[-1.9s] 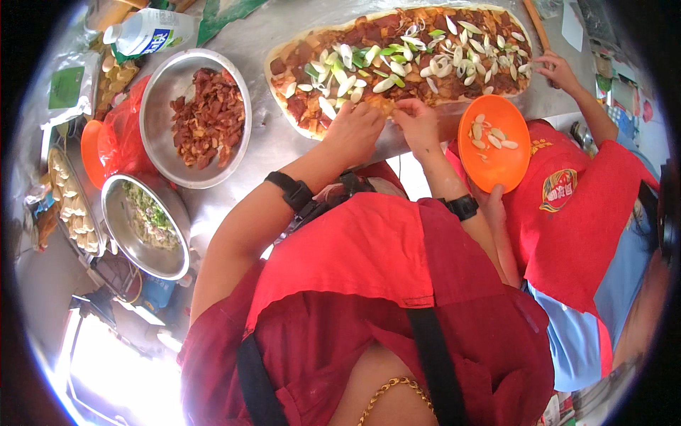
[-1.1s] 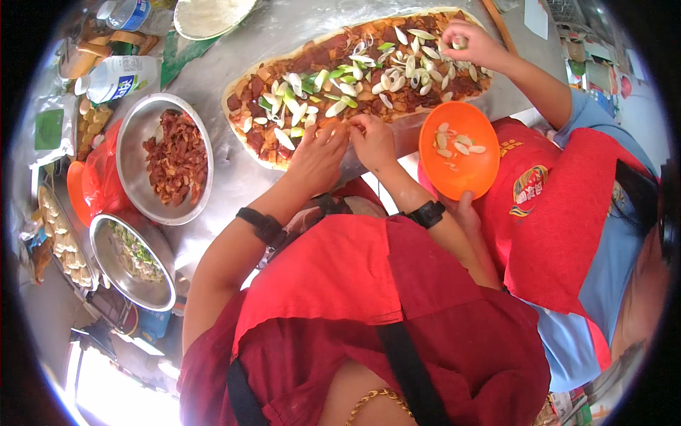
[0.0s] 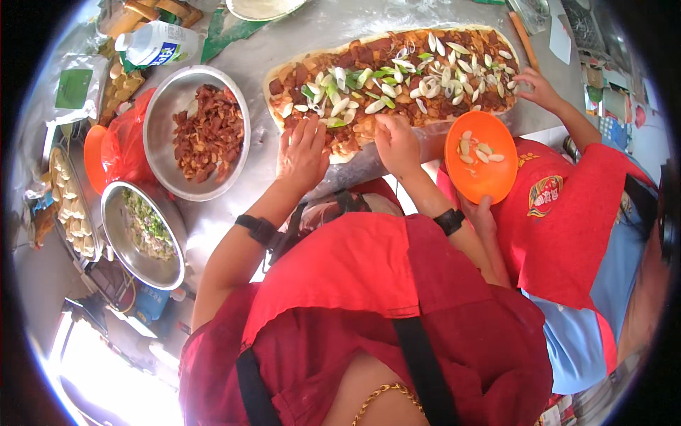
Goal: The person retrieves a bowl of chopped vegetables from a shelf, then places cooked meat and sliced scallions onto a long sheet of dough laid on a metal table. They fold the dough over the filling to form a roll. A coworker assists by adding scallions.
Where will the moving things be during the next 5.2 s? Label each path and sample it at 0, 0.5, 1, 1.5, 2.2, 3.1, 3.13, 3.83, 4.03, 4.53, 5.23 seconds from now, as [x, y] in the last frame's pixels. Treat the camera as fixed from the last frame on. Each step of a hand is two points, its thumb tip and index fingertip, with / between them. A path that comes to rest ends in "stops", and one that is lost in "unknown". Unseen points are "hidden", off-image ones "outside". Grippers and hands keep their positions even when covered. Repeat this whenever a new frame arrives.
left hand: [324, 152]/[322, 126] [327, 98]/[334, 73] [348, 100]/[356, 90] [361, 128]/[367, 114] [291, 143]/[289, 128] [313, 111]/[314, 103] [314, 108]/[315, 100] [322, 88]/[323, 82] [351, 91]/[352, 78] [370, 107]/[375, 93] [347, 117]/[352, 103]
right hand: [380, 131]/[378, 118] [375, 116]/[373, 103] [378, 109]/[375, 101] [463, 136]/[449, 134] [381, 52]/[373, 42] [381, 87]/[374, 78] [380, 89]/[375, 80] [409, 76]/[403, 64] [424, 83]/[421, 77] [449, 53]/[448, 45] [506, 65]/[508, 64]

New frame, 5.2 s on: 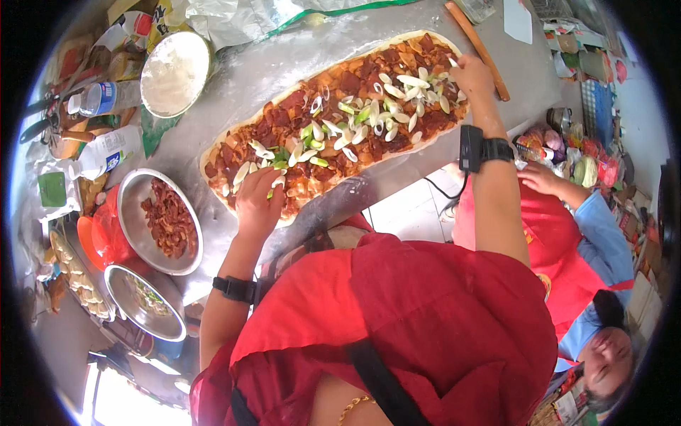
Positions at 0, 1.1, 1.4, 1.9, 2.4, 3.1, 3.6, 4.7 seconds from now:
handful of sliced scallions: hidden hidden hidden [411, 121] [331, 188] [352, 241] [365, 295] [382, 302]
left hand: [278, 187]/[278, 173] [259, 195]/[257, 181] [260, 198]/[257, 184] [263, 188]/[260, 175] [303, 190]/[298, 175] [293, 163]/[299, 153] [350, 151]/[359, 125] [384, 89]/[386, 81]
right hand: [453, 69]/[457, 66] [431, 102]/[433, 100] [405, 104]/[408, 94] [416, 113]/[414, 113] [329, 163]/[314, 173] [366, 222]/[348, 226] [379, 286]/[370, 283] [396, 294]/[390, 290]

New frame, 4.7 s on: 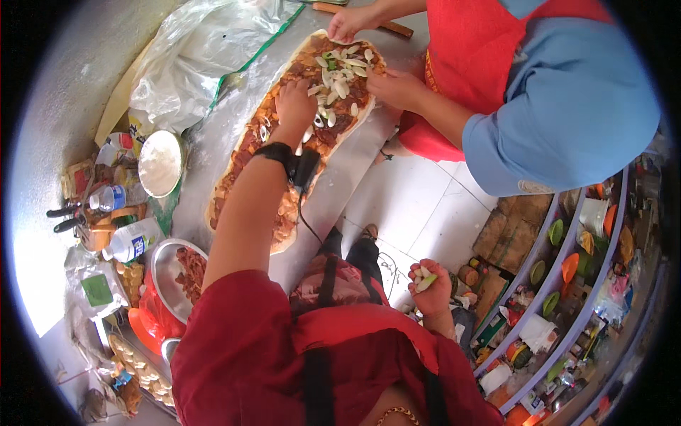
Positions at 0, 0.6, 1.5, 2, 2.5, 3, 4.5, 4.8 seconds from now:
handful of sliced scallions: [424, 279] [418, 278] [409, 270] [405, 248] [400, 245] [416, 257] hidden hidden
left hand: [309, 95]/[307, 89] [336, 92]/[335, 86] [310, 97]/[307, 91] [354, 163]/[355, 149] [332, 83]/[331, 79] [344, 71]/[335, 64] [340, 106]/[340, 87] [343, 74]/[332, 62]
right hand: [434, 264]/[425, 262] [434, 264]/[419, 261] [425, 256]/[411, 255] [418, 234]/[405, 233] [412, 229]/[400, 228] [432, 245]/[420, 240] [372, 110]/[370, 93] [361, 77]/[354, 66]

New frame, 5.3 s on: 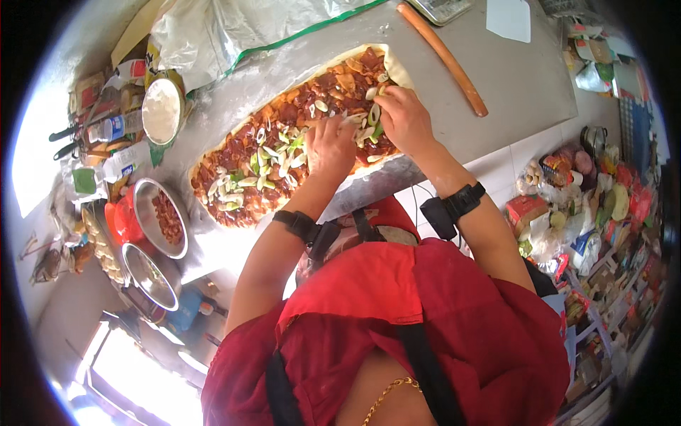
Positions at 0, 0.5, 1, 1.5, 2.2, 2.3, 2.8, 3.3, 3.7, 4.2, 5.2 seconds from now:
long dough sheet with meat and scallion filling: [300, 138] [300, 138] [304, 142] [299, 147] [292, 146] [291, 147] [283, 151] [274, 154] [253, 163] [236, 172] [208, 181]
left hand: [354, 140]/[358, 125] [358, 136]/[361, 124] [361, 182]/[368, 170] [344, 151]/[346, 146] [314, 188]/[308, 179] [307, 185]/[302, 179] [285, 184]/[282, 181] [267, 205]/[257, 197] [249, 215]/[241, 212] [235, 214]/[228, 213] [234, 216]/[230, 213]
right hand: [389, 108]/[382, 97] [391, 145]/[387, 132] [409, 132]/[420, 126] [413, 101]/[410, 100] [341, 171]/[333, 162] [337, 175]/[326, 166] [316, 178]/[305, 164] [299, 190]/[289, 179] [276, 194]/[267, 181] [249, 213]/[244, 205] [210, 192]/[210, 191]

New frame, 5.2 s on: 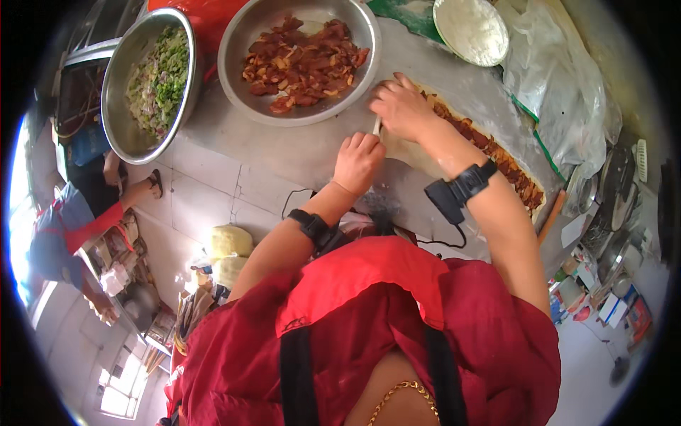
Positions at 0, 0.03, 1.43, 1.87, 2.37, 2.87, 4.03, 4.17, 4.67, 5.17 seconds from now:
long dough sheet with meat and scallion filling: [460, 143] [460, 142] [503, 184] stops
steel bowl of cooked meat: [300, 58] [300, 58] [313, 61] [306, 58] [282, 42] [282, 42] [324, 62] [318, 63] [520, 155] [565, 269]
red plastic bag: [208, 21] [208, 21] outside [254, 33] [270, 104] [303, 57] [325, 71] [314, 73] [513, 162] [565, 268]
left hand: [377, 158]/[380, 152] [376, 158]/[380, 152] outside [273, 98]/[269, 92] [238, 91]/[197, 71] [193, 33]/[206, 32] [327, 74]/[319, 42] [343, 92]/[336, 53] [375, 135]/[380, 97] [517, 225]/[521, 214]
right hand: [384, 110]/[379, 106] [388, 113]/[383, 109] [382, 101]/[389, 87] [328, 78]/[349, 29] [357, 95]/[344, 72] [437, 13]/[420, 2] [382, 70]/[378, 68] [382, 78]/[376, 74] [512, 209]/[511, 198] [543, 285]/[542, 283]

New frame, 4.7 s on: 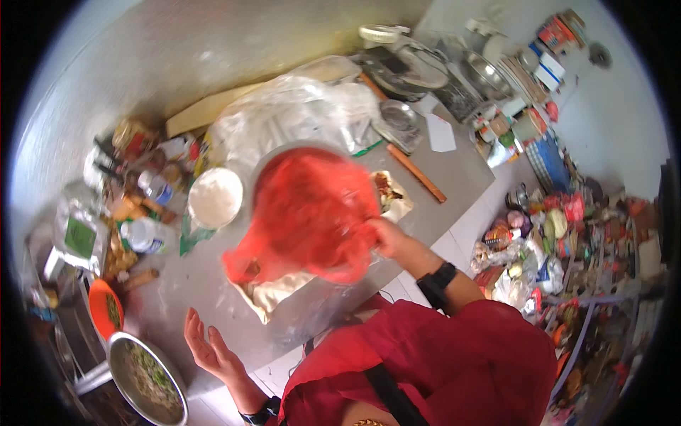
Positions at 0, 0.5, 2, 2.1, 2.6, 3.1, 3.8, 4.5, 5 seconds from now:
steel bowl of cooked meat: [312, 207] [478, 149] [522, 148] [526, 143] [493, 82] [485, 80] [478, 69] [478, 69] hidden
red plastic bag: [311, 218] [481, 146] [526, 145] [530, 141] [495, 81] [487, 79] [481, 69] [481, 69] hidden
large empty steel basin: [485, 75] [485, 75] [492, 76] [495, 77] [473, 62] [467, 76] [477, 191] [375, 408] outside
left hand: [211, 329]/[196, 315] [353, 240]/[348, 231] [479, 82]/[473, 83] [477, 81]/[472, 81] [500, 121]/[477, 119] [496, 148]/[474, 151] [494, 267]/[482, 262] [409, 423]/[400, 421] outside
right hand: [361, 225]/[353, 222] [488, 179]/[486, 178] [532, 176]/[529, 173] [533, 170]/[531, 168] [492, 100]/[492, 100] [486, 96]/[484, 96] [480, 102]/[473, 104] [455, 185]/[445, 177] [334, 319]/[321, 318]

